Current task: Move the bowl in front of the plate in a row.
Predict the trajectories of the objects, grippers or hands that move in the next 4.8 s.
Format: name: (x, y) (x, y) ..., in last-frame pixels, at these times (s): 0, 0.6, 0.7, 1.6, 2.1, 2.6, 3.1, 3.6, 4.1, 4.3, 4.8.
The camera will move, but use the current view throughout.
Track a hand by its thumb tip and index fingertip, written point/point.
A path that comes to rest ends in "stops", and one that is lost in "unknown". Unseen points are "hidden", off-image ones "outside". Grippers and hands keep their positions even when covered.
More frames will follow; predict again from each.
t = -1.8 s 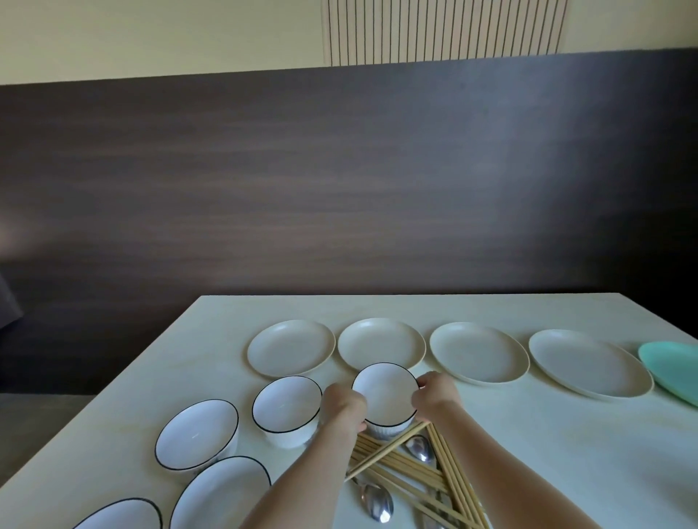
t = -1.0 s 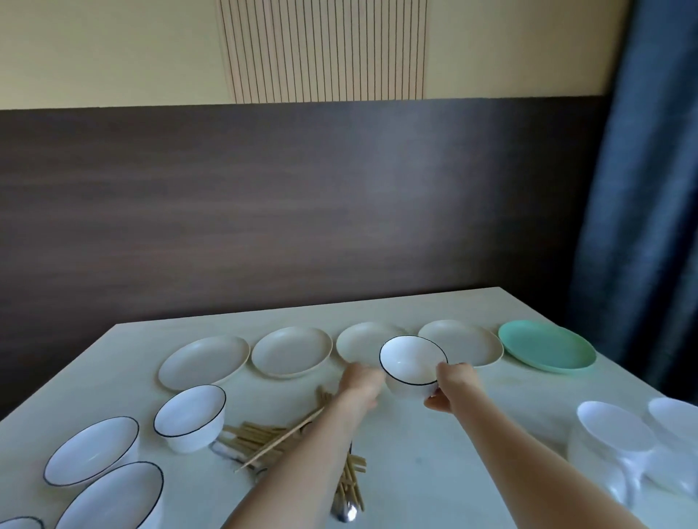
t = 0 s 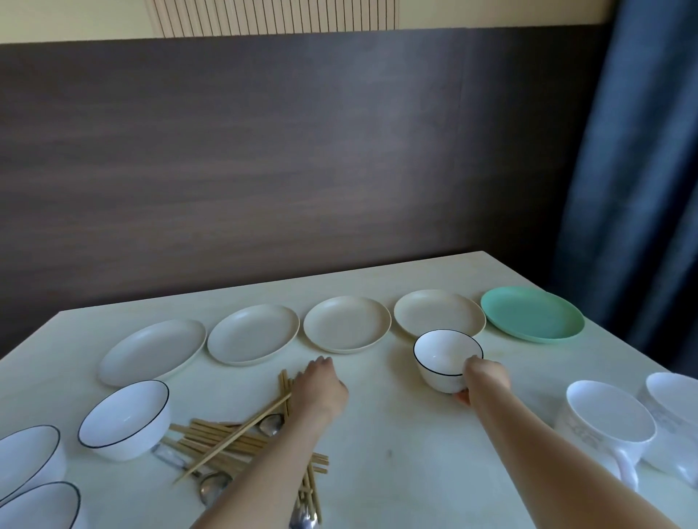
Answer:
white black-rimmed bowl with print: (125, 420) (125, 420) (125, 420) (125, 420) (125, 420) (125, 420) (147, 385) (261, 338) (356, 368) (367, 375) (377, 371)
left hand: (328, 376)/(326, 361) (302, 410)/(292, 387) (299, 417)/(286, 391) (251, 438)/(235, 426) (86, 419)/(95, 416) (66, 423)/(61, 420) (100, 408)/(110, 408) (224, 370)/(227, 355) (327, 394)/(335, 386) (338, 401)/(343, 391) (358, 378)/(358, 386)
right hand: (470, 363)/(464, 371) (465, 363)/(490, 378) (465, 368)/(493, 380) (332, 383)/(354, 386) (214, 386)/(217, 401) (158, 402)/(158, 426) (181, 391)/(168, 393) (286, 342)/(283, 350) (382, 380)/(385, 387) (393, 389)/(395, 390) (407, 384)/(408, 383)

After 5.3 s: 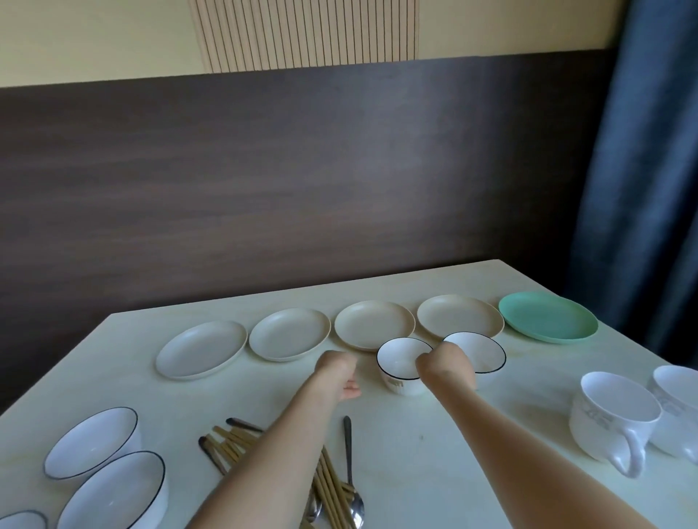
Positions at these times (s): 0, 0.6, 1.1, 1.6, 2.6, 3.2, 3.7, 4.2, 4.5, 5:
white ribbed bowl with black rim: (115, 494) (115, 494) (115, 494) (122, 503) (260, 353) (323, 358) (339, 368) (343, 369) (336, 369) (345, 369)
left hand: (354, 363)/(352, 370) (194, 393)/(199, 395) (75, 463)/(71, 458) (67, 469)/(71, 466) (226, 375)/(222, 366) (297, 368)/(295, 363) (317, 373)/(312, 378) (317, 372)/(310, 375) (271, 360)/(264, 368) (128, 404)/(111, 407)
right hand: (436, 366)/(432, 369) (275, 368)/(274, 375) (174, 447)/(176, 463) (179, 479)/(167, 496) (287, 347)/(282, 362) (344, 355)/(341, 363) (364, 359)/(353, 379) (365, 367)/(361, 381) (360, 365)/(354, 374) (250, 366)/(273, 346)

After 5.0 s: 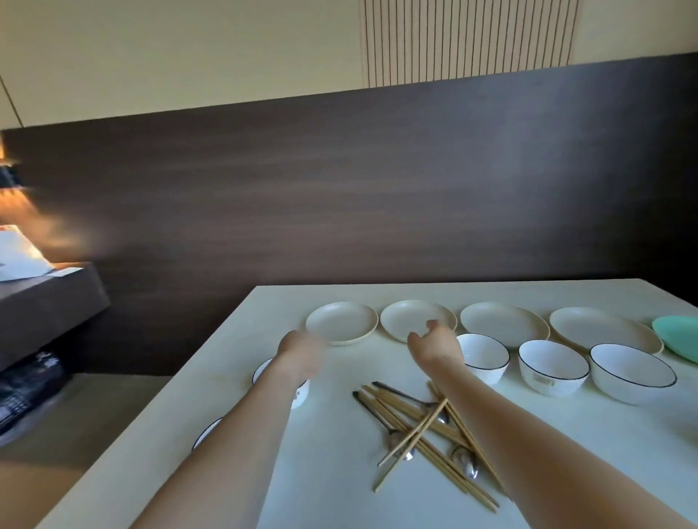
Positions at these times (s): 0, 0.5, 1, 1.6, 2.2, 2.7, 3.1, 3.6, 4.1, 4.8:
white black-rimmed bowl with print: (280, 382) (279, 382) (285, 383) (333, 344) (400, 342) (410, 356) (410, 356) (416, 351) stops
white ribbed bowl with black rim: (205, 434) (205, 434) (205, 434) (205, 434) (205, 434) (205, 434) (205, 434) (205, 434) (230, 457) (284, 361)
left hand: (321, 348)/(314, 346) (250, 377)/(248, 376) (253, 394)/(258, 390) (301, 355)/(302, 347) (355, 361)/(363, 366) (360, 378)/(362, 385) (352, 374)/(352, 384) (279, 365)/(271, 377) (189, 444)/(195, 447) (258, 383)/(260, 378)
right hand: (417, 335)/(430, 323) (348, 367)/(356, 358) (343, 386)/(339, 387) (352, 344)/(347, 352) (416, 355)/(411, 358) (424, 367)/(419, 368) (430, 355)/(422, 368) (365, 346)/(366, 360) (275, 408)/(288, 418) (311, 356)/(314, 373)

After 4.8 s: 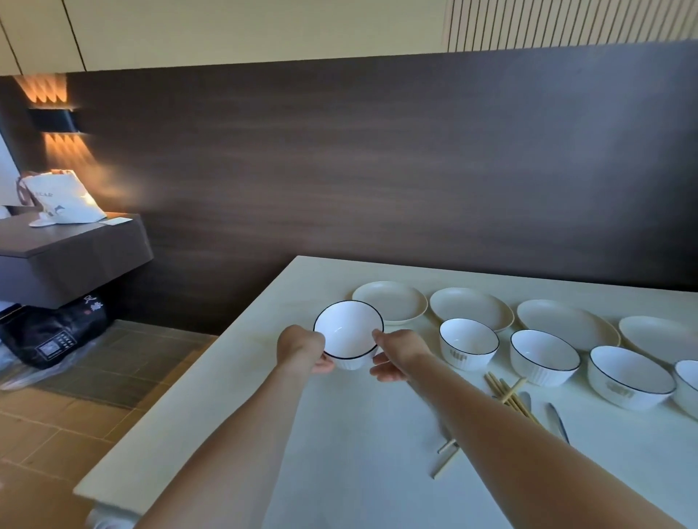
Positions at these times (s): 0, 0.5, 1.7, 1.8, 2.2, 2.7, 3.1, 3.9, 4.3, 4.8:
white ribbed bowl with black rim: (688, 387) (688, 387) (688, 387) (688, 387) (688, 387) (688, 387) (688, 387) (688, 387) (688, 387) outside
white black-rimmed bowl with print: (629, 377) (629, 377) (629, 377) (629, 377) (629, 377) (629, 377) (629, 377) (612, 366) stops
white ribbed bowl with black rim: (348, 333) (394, 326) (403, 334) (404, 330) (398, 335) stops
left hand: (318, 351)/(321, 347) (367, 341)/(374, 339) (397, 334)/(408, 357) (415, 342)/(427, 357) (525, 371)/(517, 377) (528, 386)/(513, 377) (567, 375)/(554, 385) (651, 453)/(595, 402) (693, 447)/(649, 428) outside/(659, 416)
right hand: (374, 331)/(377, 349) (453, 336)/(444, 339) (481, 348)/(474, 361) (496, 348)/(492, 358) (579, 361)/(571, 369) (561, 368)/(553, 379) (614, 366)/(604, 367) (630, 377)/(614, 391) outside outside

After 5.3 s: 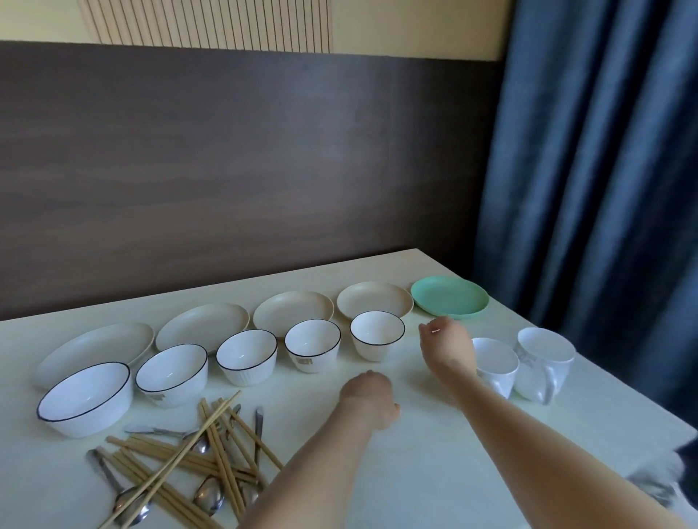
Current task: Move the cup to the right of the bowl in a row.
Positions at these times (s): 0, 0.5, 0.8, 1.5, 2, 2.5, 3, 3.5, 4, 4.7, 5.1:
white mug: (493, 368) (493, 368) (485, 370) (450, 318) (434, 323) stops
white mug: (542, 363) (542, 363) (542, 363) (542, 363) (542, 363) (542, 363) (542, 363) (536, 359) (495, 331) (476, 317) (477, 315)
left hand: (397, 400)/(379, 385) (410, 409)/(399, 405) (405, 409)/(394, 408) (414, 395)/(393, 387) (430, 396)/(401, 363) (429, 398)/(402, 367) (456, 396)/(428, 374) (469, 408)/(440, 388) (464, 408)/(427, 367) (455, 401)/(418, 358) (455, 400)/(415, 356)
right hand: (427, 327)/(427, 342) (492, 367)/(494, 395) (488, 390)/(486, 402) (462, 333)/(454, 342) (448, 330)/(439, 344) (447, 318)/(454, 331) (530, 327)/(540, 332) (537, 373)/(538, 386) (514, 338)/(508, 353) (489, 316)/(496, 327) (442, 326)/(450, 336)

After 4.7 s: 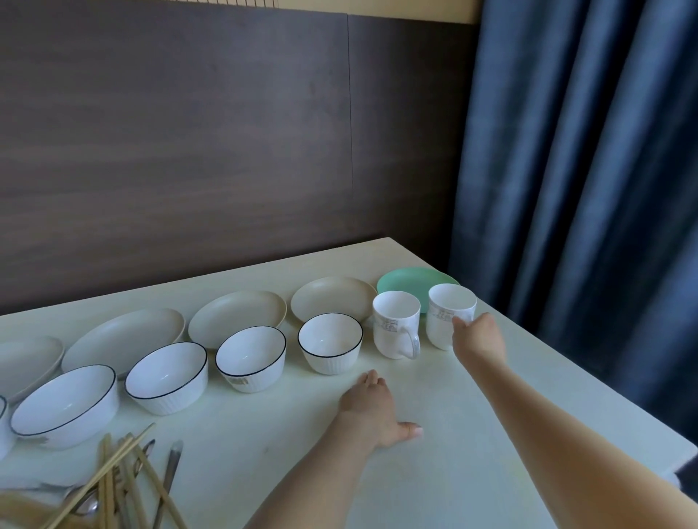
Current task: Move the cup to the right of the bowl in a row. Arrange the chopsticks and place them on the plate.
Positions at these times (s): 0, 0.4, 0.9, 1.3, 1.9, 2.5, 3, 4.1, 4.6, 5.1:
wooden chopstick: (96, 477) (96, 477) (96, 477) (96, 477) (96, 477) (94, 475) (35, 466) outside (34, 496) (62, 462)
wooden chopstick: (99, 481) (99, 481) (99, 481) (99, 481) (99, 481) (149, 463) outside (98, 484) (106, 442) (27, 524)
bunch of wooden chopsticks: (123, 481) (123, 481) (123, 481) (123, 481) (133, 518) (197, 469) (178, 497) stops
left hand: (420, 424)/(380, 369) (420, 423)/(376, 367) (417, 424)/(377, 369) (304, 469)/(289, 466) (63, 518)/(84, 474) outside/(6, 496) outside outside outside (16, 482)/(31, 477)
right hand: (462, 318)/(471, 330) (405, 333)/(416, 344) (419, 333)/(424, 347) (362, 372)/(378, 357) (115, 474)/(94, 439) (159, 479)/(157, 479) outside (154, 470)/(152, 472) (121, 449)/(112, 450) (21, 517)/outside

